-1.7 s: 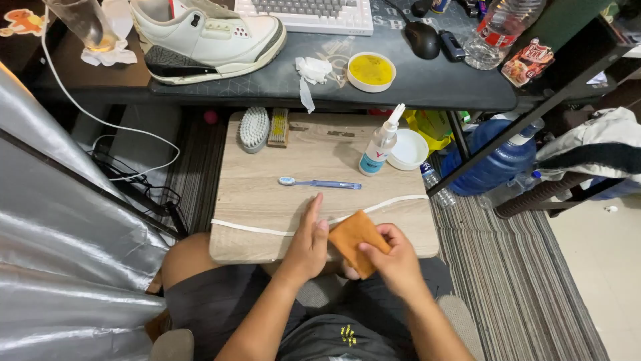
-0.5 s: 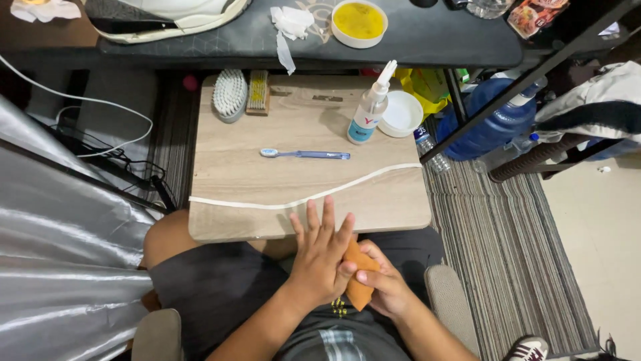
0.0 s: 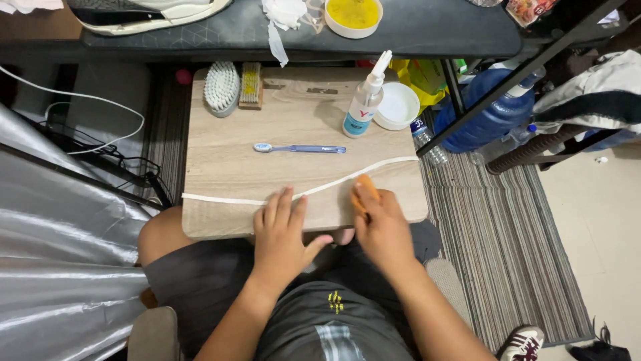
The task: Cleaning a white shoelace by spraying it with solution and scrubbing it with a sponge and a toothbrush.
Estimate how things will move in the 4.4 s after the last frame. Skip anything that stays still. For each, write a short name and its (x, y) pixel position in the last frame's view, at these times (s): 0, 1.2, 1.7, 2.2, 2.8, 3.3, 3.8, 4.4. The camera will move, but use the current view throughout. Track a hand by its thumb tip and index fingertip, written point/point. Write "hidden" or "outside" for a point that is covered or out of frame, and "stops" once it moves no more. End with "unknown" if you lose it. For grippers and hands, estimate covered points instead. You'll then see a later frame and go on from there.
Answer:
orange sponge cloth: (365, 191) (359, 168) (323, 185) (364, 167) (349, 172) (389, 151) (395, 190) (383, 213)
left hand: (330, 242)/(303, 199) (300, 216)/(300, 196) (300, 216)/(300, 197) (301, 216)/(300, 197) (301, 218)/(300, 197) stops
right hand: (361, 214)/(359, 187) (361, 185)/(358, 173) (330, 203)/(323, 189) (366, 181)/(364, 172) (351, 184)/(349, 177) (390, 159)/(392, 163) (393, 178)/(400, 190) (387, 202)/(384, 200)

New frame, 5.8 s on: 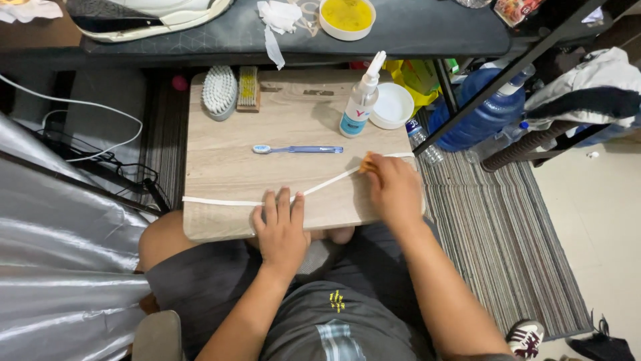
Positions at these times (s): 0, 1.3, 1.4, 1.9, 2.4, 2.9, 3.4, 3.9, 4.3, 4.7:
orange sponge cloth: (368, 163) (350, 165) (322, 180) (373, 153) (313, 186) (368, 160) (401, 161) (420, 159) (352, 176) (326, 189)
left hand: (298, 218)/(300, 197) (298, 217)/(301, 196) (298, 216)/(301, 196) (299, 221)/(301, 196) (298, 218)/(301, 197) (298, 220)/(302, 197) (299, 225)/(301, 197) (275, 238)/(259, 202) (322, 230)/(324, 191) (310, 222)/(308, 188)
right hand: (370, 174)/(371, 157) (353, 171)/(351, 160) (325, 185)/(325, 173) (377, 158)/(382, 146) (312, 196)/(317, 180) (365, 166)/(373, 154) (403, 150)/(407, 142) (431, 146)/(429, 142) (349, 180)/(354, 169) (328, 195)/(326, 183)

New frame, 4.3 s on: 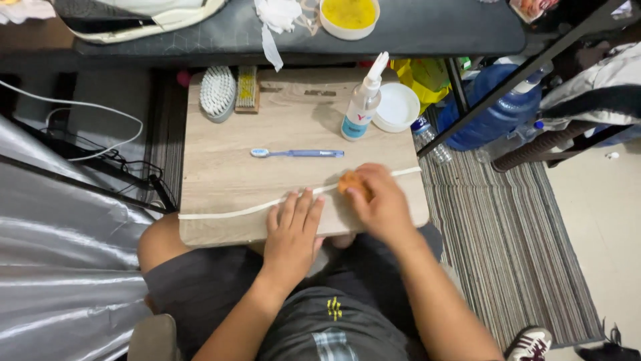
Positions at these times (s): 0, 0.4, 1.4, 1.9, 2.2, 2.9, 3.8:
orange sponge cloth: (351, 183) (324, 196) (313, 197) (311, 202) (311, 195) (338, 179) hidden
left hand: (319, 238)/(321, 199) (307, 229)/(305, 196) (305, 228)/(302, 198) (304, 227)/(302, 201) (306, 228)/(304, 204) (306, 226)/(306, 208) (304, 224)/(307, 211)
right hand: (348, 189)/(353, 177) (326, 202)/(325, 190) (317, 198)/(309, 185) (314, 217)/(306, 193) (311, 204)/(307, 186) (341, 188)/(343, 179) (338, 183)/(340, 178)

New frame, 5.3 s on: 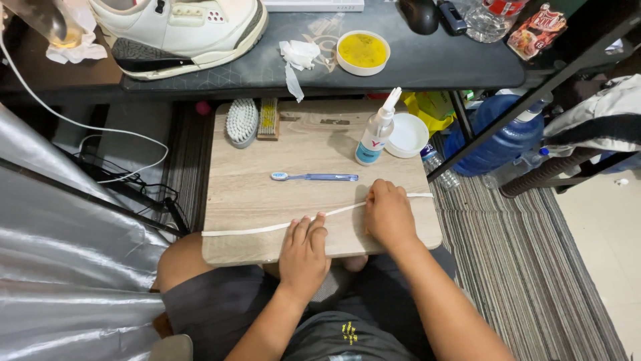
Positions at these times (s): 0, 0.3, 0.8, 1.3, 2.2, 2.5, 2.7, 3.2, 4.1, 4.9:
orange sponge cloth: hidden (375, 201) (374, 202) (327, 206) (365, 190) (326, 201) (323, 200) (348, 195) (325, 201) (373, 190)
white shoelace: (327, 214) (326, 214) (326, 214) (312, 220) (326, 213) (313, 219) (312, 219) (326, 215) (312, 219) (326, 214)
right hand: (371, 202)/(374, 200) (370, 203)/(390, 181) (371, 214)/(387, 194) (329, 218)/(336, 203) (371, 203)/(378, 196) (329, 211)/(335, 202) (328, 211)/(335, 204) (355, 207)/(360, 200) (328, 212)/(333, 200) (379, 200)/(385, 195)

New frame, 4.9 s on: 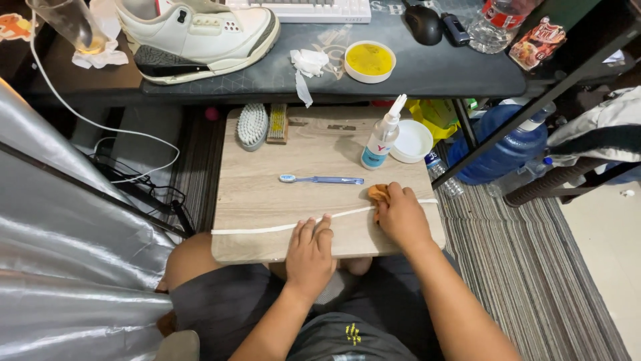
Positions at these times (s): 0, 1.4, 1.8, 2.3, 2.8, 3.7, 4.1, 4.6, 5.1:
orange sponge cloth: (378, 194) (365, 203) (380, 202) (316, 215) (319, 215) (326, 209) (360, 202) (318, 211) (319, 210)
white shoelace: (332, 216) (331, 218) (321, 220) (304, 225) (305, 224) (316, 221) (321, 219) (304, 225) (306, 223)
left hand: (329, 244)/(330, 237) (327, 245)/(329, 236) (315, 246)/(319, 239) (314, 247)/(316, 240) (309, 241)/(316, 240) (311, 242)/(316, 242) (313, 242)/(316, 243) (308, 244)/(314, 242) (308, 244)/(315, 243)
right hand: (383, 204)/(390, 198) (369, 212)/(376, 205) (382, 211)/(390, 202) (317, 221)/(325, 211) (321, 230)/(331, 217) (331, 221)/(334, 217) (365, 210)/(370, 206) (320, 219)/(326, 214) (325, 217)/(330, 214)

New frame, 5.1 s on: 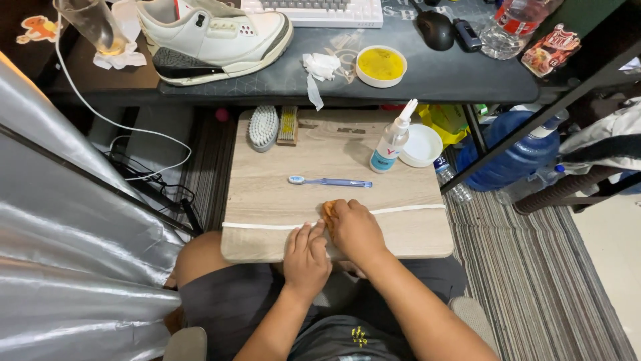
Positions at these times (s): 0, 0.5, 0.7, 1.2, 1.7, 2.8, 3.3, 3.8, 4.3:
orange sponge cloth: (329, 212) (380, 204) (384, 202) (325, 208) (359, 198) (322, 222) (304, 225) (303, 223) (300, 220)
white shoelace: (316, 224) (332, 221) (332, 221) (314, 224) (332, 220) (309, 225) (291, 225) stops
left hand: (317, 245)/(324, 244) (319, 245)/(325, 244) (312, 248)/(323, 245) (314, 246)/(323, 243) (313, 245)/(323, 248) (308, 262)/(310, 232) (293, 252)/(300, 236) (300, 245)/(299, 235) (293, 244)/(296, 240)
right hand: (334, 219)/(339, 215) (384, 208)/(390, 206) (391, 210)/(389, 203) (332, 218)/(332, 208) (363, 213)/(360, 207) (330, 223)/(333, 222) (311, 226)/(316, 194) (303, 249)/(303, 215) (306, 239)/(307, 239)

